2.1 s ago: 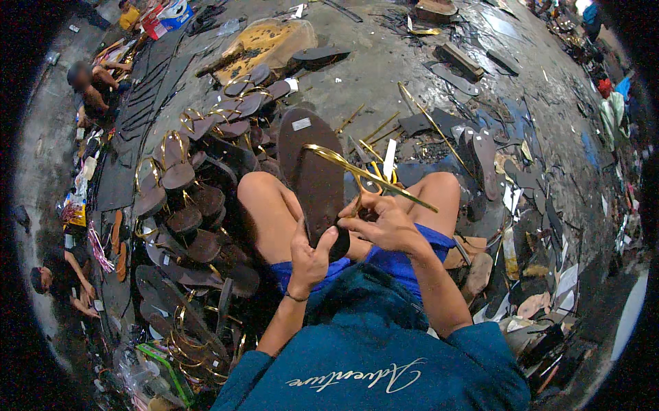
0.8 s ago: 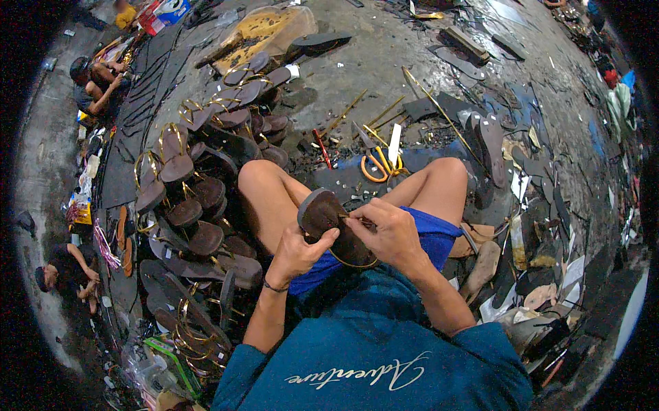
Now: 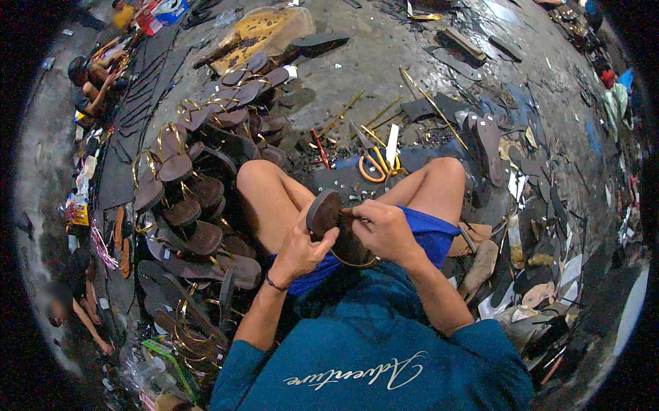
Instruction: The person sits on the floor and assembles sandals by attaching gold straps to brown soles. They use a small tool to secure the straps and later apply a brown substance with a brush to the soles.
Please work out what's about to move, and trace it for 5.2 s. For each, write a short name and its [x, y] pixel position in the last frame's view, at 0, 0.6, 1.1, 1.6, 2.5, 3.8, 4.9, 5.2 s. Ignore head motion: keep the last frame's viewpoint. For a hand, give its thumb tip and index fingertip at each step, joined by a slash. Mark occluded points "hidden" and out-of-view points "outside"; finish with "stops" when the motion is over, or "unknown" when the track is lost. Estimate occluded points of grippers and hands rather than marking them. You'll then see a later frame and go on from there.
brown sandal with gold strap: [338, 226] [327, 188] [376, 214] [168, 225] [206, 317] stops
brown sandal sole: [490, 149] [490, 149] [490, 149] [492, 142] [295, 236] [302, 243] [294, 243] [308, 227]
gold strap: hidden hidden [388, 135] [388, 135] [361, 137] [343, 176] [341, 194] [346, 216]
left hand: [336, 232]/[331, 210] [310, 211]/[306, 193] [348, 240]/[359, 233] [209, 241]/[197, 213] [275, 221]/[243, 201] [326, 137]/[308, 113] [288, 225]/[250, 211] [302, 225]/[292, 207]
right hand: [359, 224]/[359, 214] [380, 186]/[387, 163] [387, 171]/[385, 161] [480, 160]/[494, 158] [377, 144]/[378, 140] [351, 167]/[345, 160] [330, 192]/[328, 180] [316, 219]/[320, 209]

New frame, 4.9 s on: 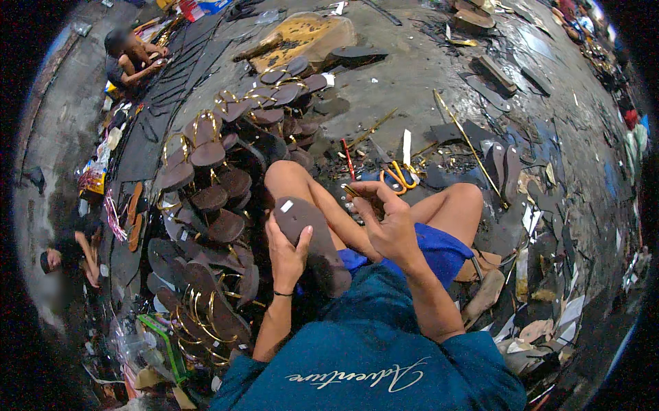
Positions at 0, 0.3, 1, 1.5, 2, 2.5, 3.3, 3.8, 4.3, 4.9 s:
brown sandal sole: [311, 245] [329, 230] [341, 236] [346, 237] [372, 226] [355, 198] [350, 167] [350, 165] [354, 172] [353, 188]
gold strap: [366, 203] [368, 225] [360, 230] [356, 227] [405, 227] [411, 187] [403, 172] [402, 156] [403, 167] [404, 144]
left hand: [309, 226]/[273, 206] [324, 228]/[316, 209] [336, 236]/[332, 217] [342, 240]/[341, 215] [367, 249]/[359, 235] [341, 244]/[340, 230] [366, 216]/[357, 198] [364, 214]/[357, 200] [364, 219]/[358, 203] [361, 229]/[359, 213]
right hand: [356, 200]/[355, 189] [339, 224]/[343, 215] [350, 234]/[357, 225] [364, 238]/[366, 230] [395, 234]/[397, 222] [423, 211]/[424, 205] [378, 214]/[387, 210] [375, 206]/[384, 201] [375, 214]/[379, 207] [394, 222]/[391, 213]

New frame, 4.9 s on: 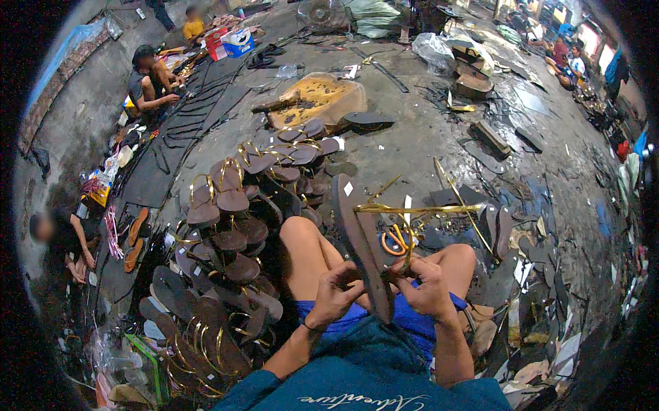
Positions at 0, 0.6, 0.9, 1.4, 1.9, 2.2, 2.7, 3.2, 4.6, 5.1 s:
brown sandal sole: [361, 247] [351, 245] [334, 253] [333, 242] [344, 222] [347, 222] [356, 227] [353, 290] [396, 264] [400, 273]
gold strap: [408, 211] [405, 214] [383, 238] [384, 205] [386, 234] [390, 219] [404, 222] [356, 314] [429, 237] [420, 246]
left hand: [366, 283]/[365, 269] [353, 287]/[354, 271] [345, 283]/[348, 274] [347, 286]/[342, 264] [341, 283]/[344, 269] [348, 272]/[328, 249] [347, 276]/[335, 249] [340, 274]/[332, 254] [367, 284]/[374, 263] [379, 288]/[388, 286]
right hand: [396, 277]/[394, 270] [387, 283]/[388, 273] [384, 291]/[384, 278] [377, 279]/[382, 270] [380, 266]/[382, 246] [371, 267]/[374, 260] [384, 258]/[390, 249] [396, 278]/[399, 269] [419, 239]/[434, 225] [409, 237]/[412, 227]

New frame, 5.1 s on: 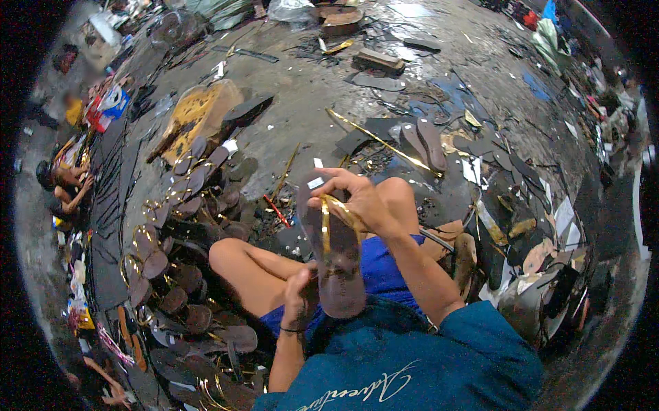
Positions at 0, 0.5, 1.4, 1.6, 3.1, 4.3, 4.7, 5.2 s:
brown sandal sole: [333, 245] [162, 370] [221, 390] stops
brown sandal sole: [431, 145] [429, 140] [271, 299] [277, 302] [277, 302] [277, 302] [273, 295] [282, 264]
gold strap: hidden hidden [343, 181] [342, 182] [306, 246] [321, 265] [288, 253] [330, 247]
left hand: [316, 272]/[326, 263] [176, 334]/[157, 305] [249, 291]/[211, 279] [268, 267]/[241, 251] [287, 227]/[257, 200] [264, 259]/[254, 245] [260, 281]/[239, 271] [281, 270]/[270, 251]
right hand: [312, 210]/[313, 197] [425, 163]/[444, 156] [346, 172]/[347, 171] [346, 171]/[347, 170] [321, 248]/[317, 239] [289, 263]/[287, 251] [289, 258]/[286, 247] [297, 259]/[298, 247]

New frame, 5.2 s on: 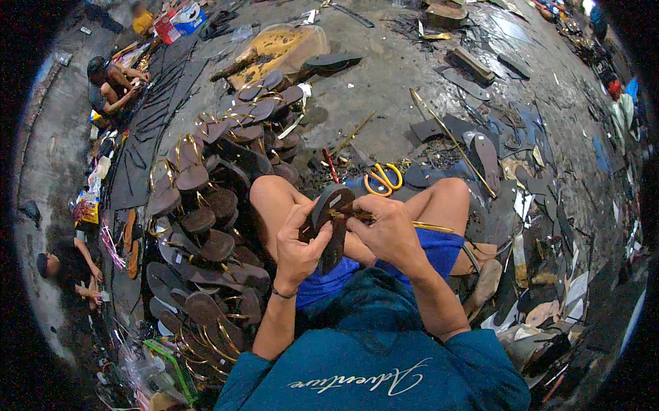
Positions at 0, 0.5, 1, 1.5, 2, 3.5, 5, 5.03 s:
brown sandal sole: [332, 221] [328, 229] [338, 232] [349, 218] [347, 190] [367, 204] [385, 217] [395, 215]
gold strap: [386, 221] [347, 217] [354, 226] [398, 228] [414, 203] [395, 215] [410, 190] [409, 188]
left hand: [327, 226]/[323, 203] [327, 227]/[324, 209] [338, 236]/[338, 215] [351, 240]/[344, 229] [344, 230]/[339, 213] [337, 241]/[332, 212] [356, 241]/[352, 217] [356, 248]/[361, 227]
right hand: [350, 221]/[354, 209] [346, 224]/[348, 215] [358, 237]/[359, 225] [375, 225]/[378, 217] [418, 205]/[419, 200] [420, 179]/[420, 163] [397, 190]/[410, 175] [397, 183]/[409, 172]

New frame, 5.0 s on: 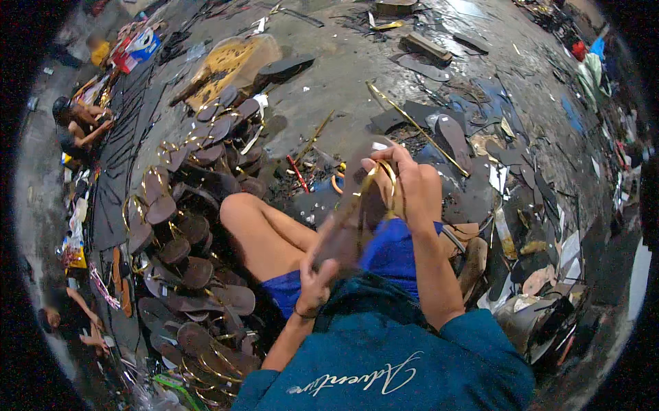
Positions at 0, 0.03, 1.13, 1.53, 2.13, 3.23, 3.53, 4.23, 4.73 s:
brown sandal sole: [355, 214] [364, 210] [243, 312] [203, 342] [203, 342] [203, 342] hidden hidden hidden
brown sandal sole: [453, 142] [453, 142] [458, 125] [337, 184] [336, 161] stops
long gold strap: [417, 127] [417, 127] [417, 127] [393, 101] [304, 121] [293, 120] [303, 143] [329, 133] [309, 142]
scissors with orange and yellow handles: [339, 180] [339, 180] [339, 180] [339, 180] [356, 164] [363, 156] [350, 159] [362, 158] [366, 153]
left hand: [329, 242]/[322, 218] [330, 250]/[333, 227] [293, 224]/[264, 194] [326, 171]/[312, 157] [306, 123]/[306, 121] [285, 134]/[293, 130] [306, 141]/[310, 142] [323, 134]/[324, 134] [293, 140]/[296, 146]
right hand: [363, 184]/[374, 167] [362, 178]/[373, 164] [456, 149]/[468, 145] [417, 139]/[420, 137] [353, 171]/[358, 165] [355, 149]/[351, 166] [345, 155]/[350, 169] [356, 151]/[357, 165] [361, 148]/[362, 164]

